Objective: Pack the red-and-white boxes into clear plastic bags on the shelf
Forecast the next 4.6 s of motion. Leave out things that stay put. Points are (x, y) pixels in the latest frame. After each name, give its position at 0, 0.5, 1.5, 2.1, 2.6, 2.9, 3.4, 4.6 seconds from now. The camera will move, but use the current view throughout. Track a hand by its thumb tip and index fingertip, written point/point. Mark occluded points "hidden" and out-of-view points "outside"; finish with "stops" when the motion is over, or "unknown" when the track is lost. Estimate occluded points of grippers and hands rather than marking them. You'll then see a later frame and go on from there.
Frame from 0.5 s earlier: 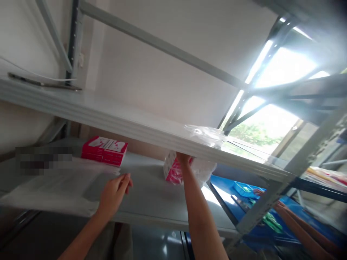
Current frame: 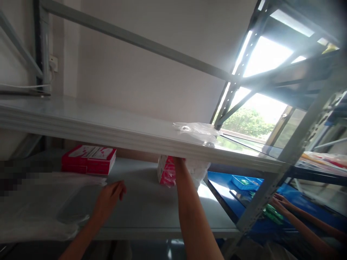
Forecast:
red-and-white box: hidden (155, 170) (135, 214) (135, 214) (135, 214) (135, 214) (135, 214) (133, 208)
clear plastic bag: hidden (152, 163) (135, 202) (134, 209) (132, 210) (133, 214) (135, 210) (137, 212)
left hand: (126, 182)/(125, 193) (134, 168)/(133, 164) (101, 182)/(100, 177) (123, 210)/(127, 208) (127, 246)/(135, 243) (111, 230)/(120, 221) (115, 207)/(121, 200) (119, 203)/(120, 201)

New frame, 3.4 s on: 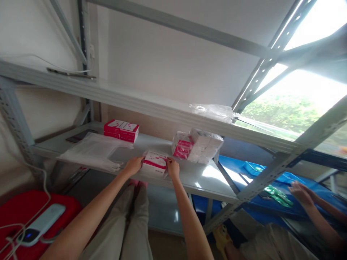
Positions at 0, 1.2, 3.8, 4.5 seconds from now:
red-and-white box: (155, 164) (154, 162) (143, 137) (142, 139)
left hand: (141, 161)/(144, 159) (143, 160)/(144, 160) (137, 138)/(142, 136) (131, 145)/(135, 143)
right hand: (168, 160)/(167, 160) (155, 170)/(154, 150) (145, 144)/(147, 134) (144, 155)/(144, 152)

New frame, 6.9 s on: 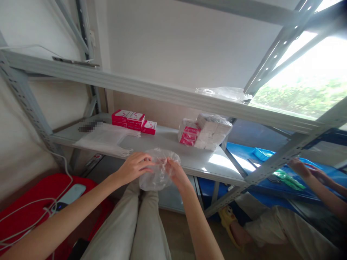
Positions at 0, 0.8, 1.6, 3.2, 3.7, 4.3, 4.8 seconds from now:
clear plastic bag: (158, 170) (159, 174) (153, 155) (159, 150) (161, 153) (163, 155) (171, 160)
left hand: (151, 170)/(153, 165) (151, 162)/(150, 162) (140, 131)/(139, 131) (161, 154)/(160, 158) (152, 147)/(150, 157) (146, 164)/(149, 161) (150, 173)/(153, 166)
right hand: (167, 158)/(163, 162) (171, 160)/(169, 163) (187, 150)/(188, 148) (166, 156)/(163, 155) (174, 158)/(170, 155) (190, 158)/(187, 155) (198, 168)/(195, 166)

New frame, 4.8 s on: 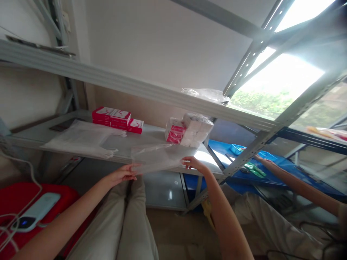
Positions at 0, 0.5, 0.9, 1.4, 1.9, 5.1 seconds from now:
clear plastic bag: (159, 158) (152, 160) (150, 168) (152, 166) (147, 158) (85, 138)
red-and-white box: (175, 132) (175, 132) (175, 132) (175, 132) (175, 132) (163, 128)
clear plastic bag: (175, 130) (175, 130) (175, 130) (175, 130) (175, 130) (163, 125)
left hand: (137, 173)/(141, 165) (142, 177)/(144, 169) (138, 181)/(140, 166) (140, 184)/(143, 175) (133, 174)/(130, 171) (140, 151)/(139, 150)
right hand: (184, 165)/(181, 162) (162, 141)/(158, 140) (141, 149)/(142, 148) (145, 150)/(145, 149) (153, 139)/(152, 141) (170, 118)/(167, 117)

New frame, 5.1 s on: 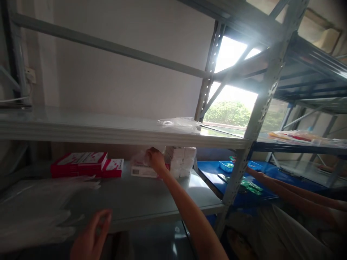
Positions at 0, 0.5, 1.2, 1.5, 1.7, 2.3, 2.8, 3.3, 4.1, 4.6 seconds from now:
red-and-white box: (143, 168) (128, 210) (128, 207) stops
clear plastic bag: (143, 163) (129, 203) (129, 201) (129, 205) (129, 207) (129, 212) (130, 219) (130, 212) stops
left hand: (110, 217)/(109, 214) (120, 193)/(119, 196) (90, 194)/(87, 189) (122, 204)/(128, 196) (117, 216)/(116, 216) (108, 227)/(106, 226) (113, 200)/(109, 205) (115, 190)/(115, 191) (110, 192)/(112, 187) (111, 191)/(115, 189)
right hand: (149, 154)/(146, 153) (144, 188)/(140, 189) (168, 189)/(167, 185) (131, 203)/(132, 192) (137, 212)/(139, 213) (142, 221)/(143, 227) (150, 205)/(146, 204) (146, 191)/(145, 191) (152, 217)/(145, 206) (133, 213)/(123, 189)

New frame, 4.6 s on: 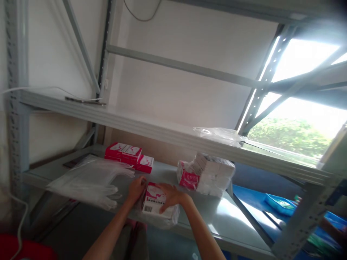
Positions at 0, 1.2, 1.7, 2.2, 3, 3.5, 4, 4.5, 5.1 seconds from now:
red-and-white box: (158, 201) (155, 154) (148, 156) stops
clear plastic bag: (158, 212) (154, 203) (154, 203) (154, 203) (165, 206) (154, 207) (155, 217) (155, 216) (143, 206)
left hand: (143, 183)/(146, 183) (154, 157)/(155, 151) (141, 161)/(146, 155) unknown

